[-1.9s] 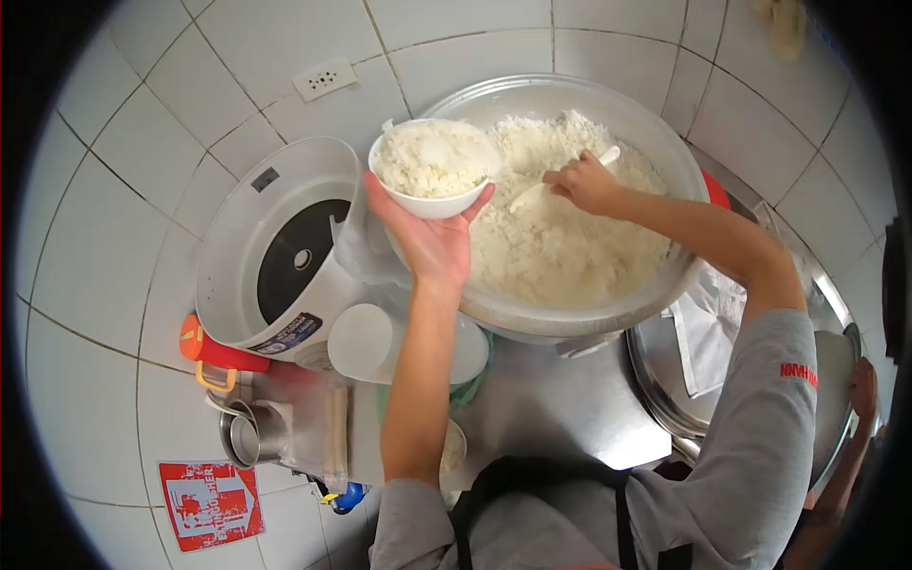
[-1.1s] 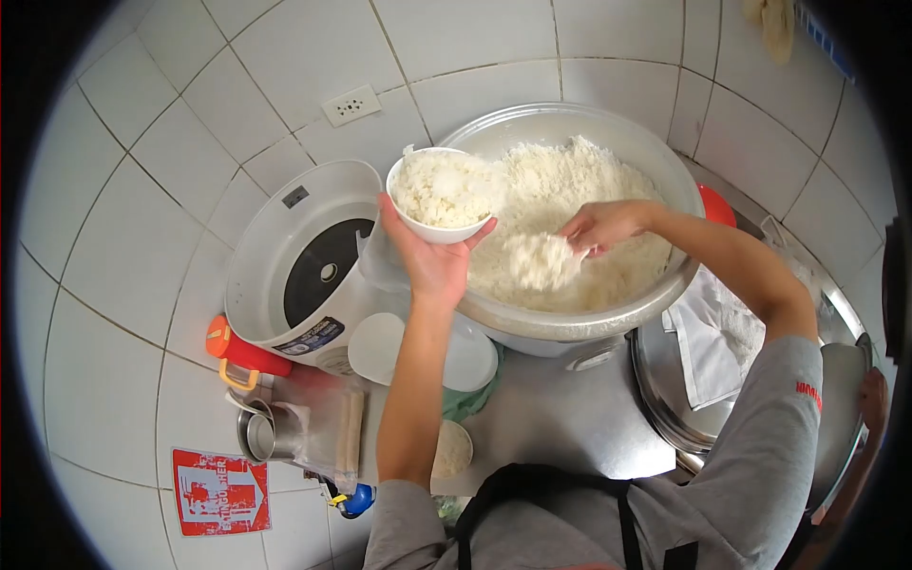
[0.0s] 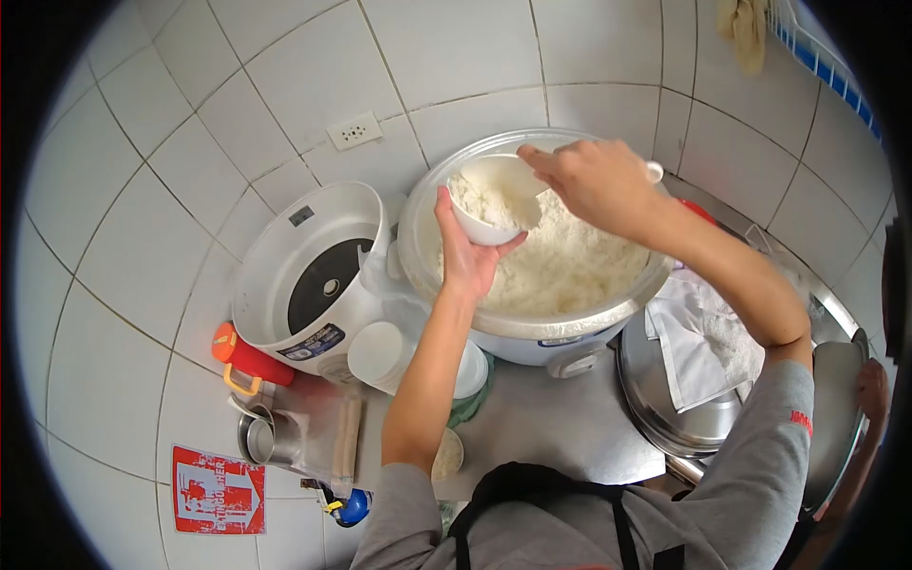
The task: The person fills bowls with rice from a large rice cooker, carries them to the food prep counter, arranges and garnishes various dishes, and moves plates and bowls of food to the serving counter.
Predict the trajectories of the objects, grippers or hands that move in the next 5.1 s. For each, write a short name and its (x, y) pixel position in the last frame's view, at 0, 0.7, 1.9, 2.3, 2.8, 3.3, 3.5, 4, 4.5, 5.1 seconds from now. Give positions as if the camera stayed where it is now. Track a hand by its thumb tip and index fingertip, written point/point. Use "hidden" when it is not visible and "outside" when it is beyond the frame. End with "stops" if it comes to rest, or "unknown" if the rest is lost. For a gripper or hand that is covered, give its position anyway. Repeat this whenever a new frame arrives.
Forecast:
white bowl of rice: (490, 208) (472, 203) (463, 187) (458, 177) (444, 185) (436, 197) (365, 237) (230, 497) (275, 463) (322, 437)
white rice paddle: (516, 174) (481, 154) (484, 148) (478, 149) (516, 140) (506, 155) (515, 250) (250, 435) (260, 421) (260, 421)
steel rice cooker lid: (681, 385) (681, 385) (681, 385) (681, 385) (681, 385) (681, 385) (681, 385) (681, 385) (681, 385) (726, 311)
white towel: (704, 339) (704, 339) (704, 339) (704, 339) (704, 339) (704, 339) (704, 339) (704, 339) (704, 339) (775, 272)
left hand: (436, 186)/(486, 179) (416, 190)/(470, 178) (416, 185)/(450, 163) (437, 191)/(425, 169) (413, 197)/(409, 186) (401, 197)/(423, 179) (317, 268)/(353, 219) (216, 524)/(207, 491) (254, 486)/(264, 443) (295, 463)/(306, 414)
right hand: (553, 165)/(530, 144) (545, 161)/(497, 148) (546, 167)/(510, 142) (521, 198)/(512, 164) (537, 180)/(522, 146) (561, 200)/(540, 169) (555, 284)/(539, 254) (270, 448)/(272, 440) (713, 344)/(729, 320) (801, 312)/(811, 289)

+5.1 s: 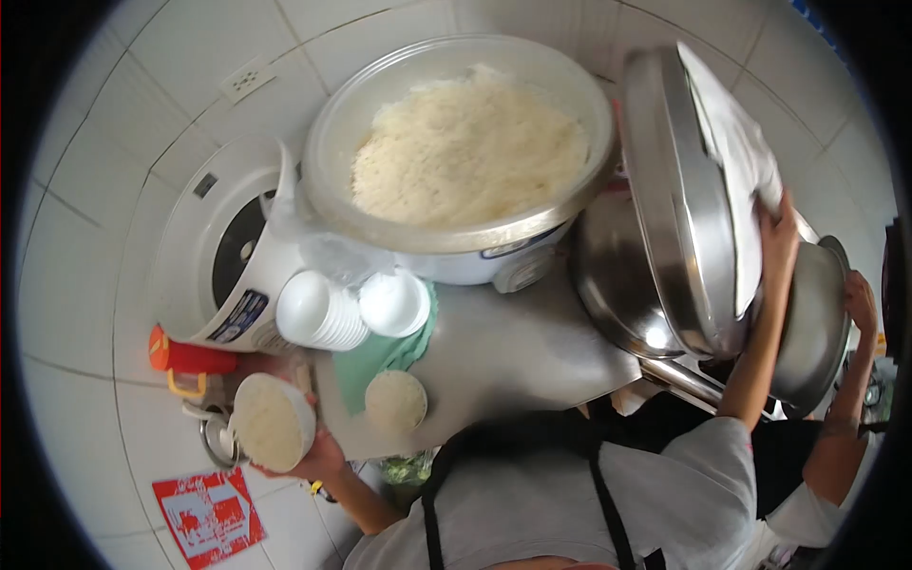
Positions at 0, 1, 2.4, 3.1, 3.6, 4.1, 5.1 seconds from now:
white bowl of rice: (272, 423) (321, 405) (769, 558) (818, 522) hidden hidden hidden
white bowl of rice: (395, 402) (395, 402) hidden hidden outside stops
steel rice cooker lid: (687, 202) (393, 201) hidden hidden hidden hidden hidden
white towel: (734, 164) (452, 152) hidden hidden hidden hidden hidden
left hand: (253, 464)/(249, 401) (288, 430)/(307, 384) (779, 544)/(778, 542) (828, 507)/(822, 514) unknown
right hand: (767, 206)/(775, 183) (467, 264)/(488, 186) unknown

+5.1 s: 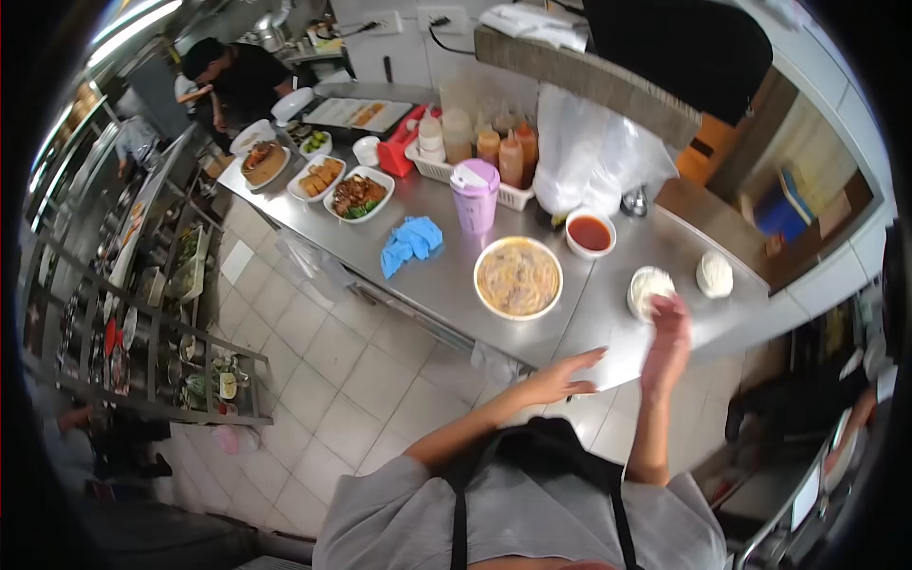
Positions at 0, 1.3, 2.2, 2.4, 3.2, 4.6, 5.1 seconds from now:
blue cleaning cloth: (410, 244) (420, 234) hidden hidden (392, 216) stops
square dish of braised meat and greens: (358, 195) (358, 195) (349, 229) (369, 241) (585, 377) (628, 318) (628, 318)
large squeeze bottle of brown sauce: hidden (457, 94) (457, 94) (457, 94) (457, 94) (457, 94) (407, 76)
left hand: (592, 389)/(601, 347) (324, 224)/(329, 221) (313, 242)/(336, 217) (324, 250)/(356, 220) (551, 384)/(561, 353) (330, 127)/(332, 130) (356, 139)/(354, 139)
right hand: (689, 328)/(669, 297) (406, 226)/(417, 216) (397, 223)/(406, 210) (384, 271)/(397, 254) (641, 325)/(652, 294) (411, 124)/(420, 132) (404, 82)/(427, 48)

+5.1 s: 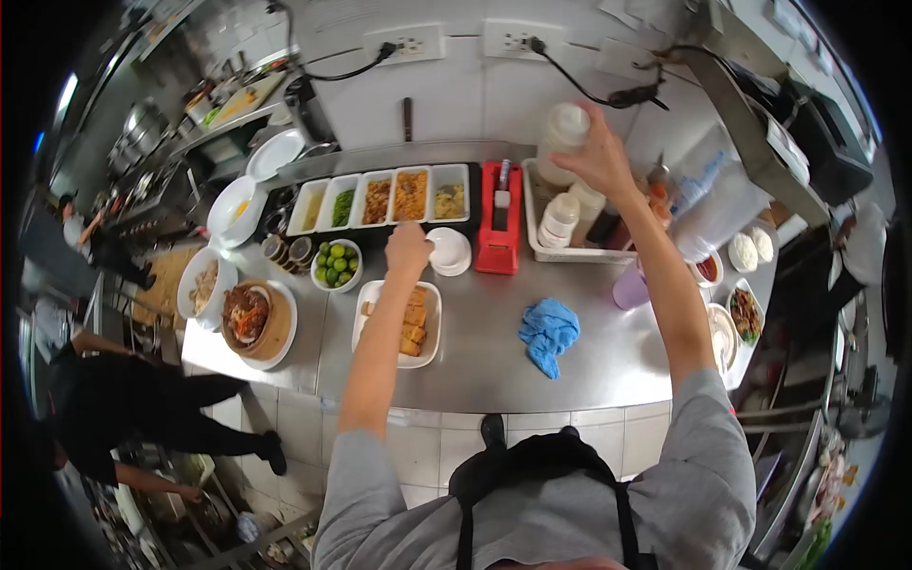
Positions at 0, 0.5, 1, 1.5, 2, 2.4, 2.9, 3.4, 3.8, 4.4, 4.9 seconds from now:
small white sauce dish: (443, 247) (585, 365) (775, 268) (765, 294) stops
large squeeze bottle of brown sauce: (563, 145) (743, 323) (827, 324) (805, 303) (802, 286) (805, 289) (795, 316) (810, 330) (821, 303) (552, 130) (557, 157)
left hand: (426, 242)/(418, 241) (576, 347)/(568, 346) (769, 261)/(766, 261) (762, 279)/(761, 279) (775, 265)/(773, 266) (774, 265)/(766, 262) (776, 285)/(767, 276) (787, 323)/(777, 313) (795, 368)/(799, 298) (402, 426)/(385, 414) (419, 355)/(395, 354)
right hand: (557, 155)/(584, 100) (720, 369)/(755, 295) (818, 332)/(839, 312) (797, 310)/(797, 281) (789, 290)/(786, 280) (793, 293)/(791, 285) (785, 317)/(789, 298) (807, 332)/(818, 316) (822, 349)/(817, 283) (536, 134)/(569, 86) (553, 163)/(583, 122)

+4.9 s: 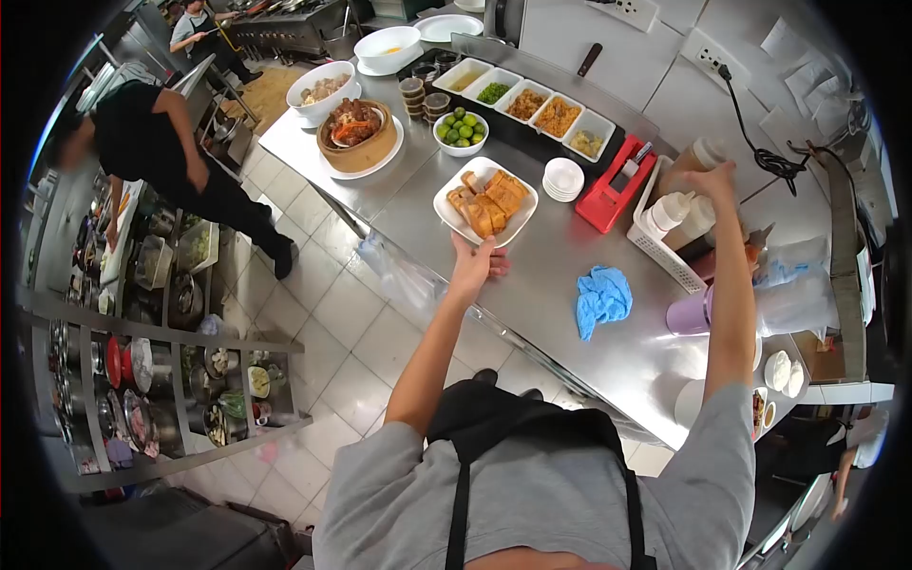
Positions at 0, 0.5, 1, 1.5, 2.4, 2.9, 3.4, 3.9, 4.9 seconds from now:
blue cleaning cloth: (603, 299) (603, 299) (603, 299) (597, 298) (566, 284) (567, 258) (533, 240) stops
square dish of fried pork slices: (486, 202) (488, 203) (488, 203) (488, 203) (488, 203) (497, 236) (573, 318) (736, 407) (748, 470)
left hand: (494, 236)/(469, 227) (479, 189)/(474, 188) (481, 194)/(475, 194) (385, 322)/(382, 315) (470, 246)/(448, 240) (468, 265)/(466, 242) (521, 330)/(539, 285) (713, 410)/(730, 379) (731, 472)/(744, 450)
right hand: (687, 170)/(726, 158) (622, 273)/(626, 266) (631, 281)/(634, 275) (609, 290)/(619, 277) (570, 277)/(577, 254) (578, 257)/(579, 244) (650, 268)/(631, 262) (755, 477)/(745, 460) (749, 498)/(741, 483)

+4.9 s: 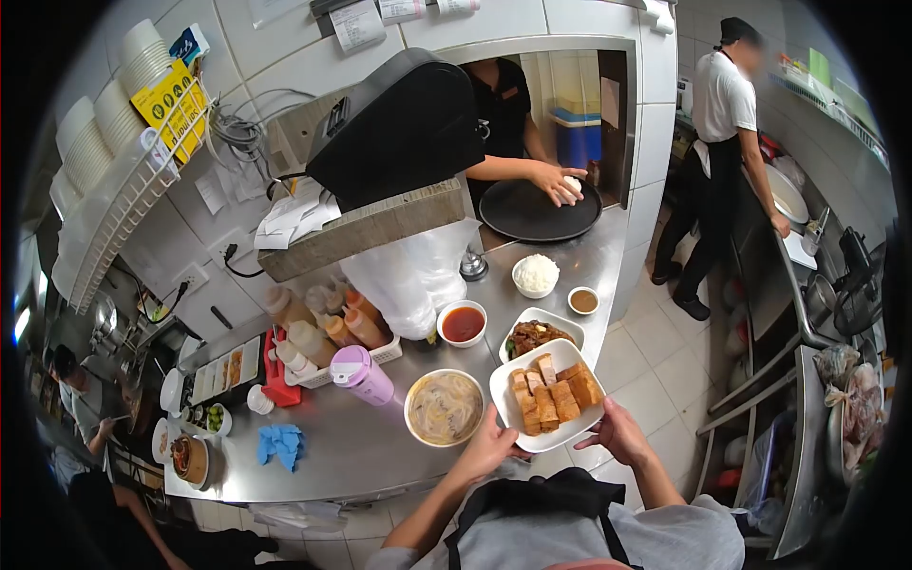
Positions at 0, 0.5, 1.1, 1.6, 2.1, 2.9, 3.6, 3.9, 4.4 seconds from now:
blue cleaning cloth: (281, 445) (281, 445) (281, 445) (281, 445) (281, 445) (267, 444) (283, 438) (306, 438) (306, 438)
square dish of braised meat and greens: (539, 336) (539, 336) (530, 331) (506, 271) (506, 271) hidden hidden hidden hidden
square dish of fried pork slices: (549, 395) (555, 431) (537, 430) (540, 381) (532, 344) stops
bamboo steamer of food on a white plate: (191, 460) (191, 460) (191, 460) (191, 460) (191, 460) (191, 460) (193, 462) (195, 477) (206, 479)
left hand: (516, 427)/(510, 396) (518, 457)/(513, 421) (511, 457)/(497, 423) (528, 412)/(514, 393) (516, 456)/(528, 453) (244, 526)/(249, 520) (198, 485)/(202, 487) (201, 500)/(203, 502) (209, 506)/(206, 504)
right hand: (607, 396)/(583, 399) (621, 427)/(597, 421) (566, 353)/(549, 356) (551, 290)/(541, 296) (556, 330)/(523, 347) (263, 477)/(257, 469) (281, 451)/(274, 438) (296, 430)/(297, 418) (270, 375)/(271, 360)

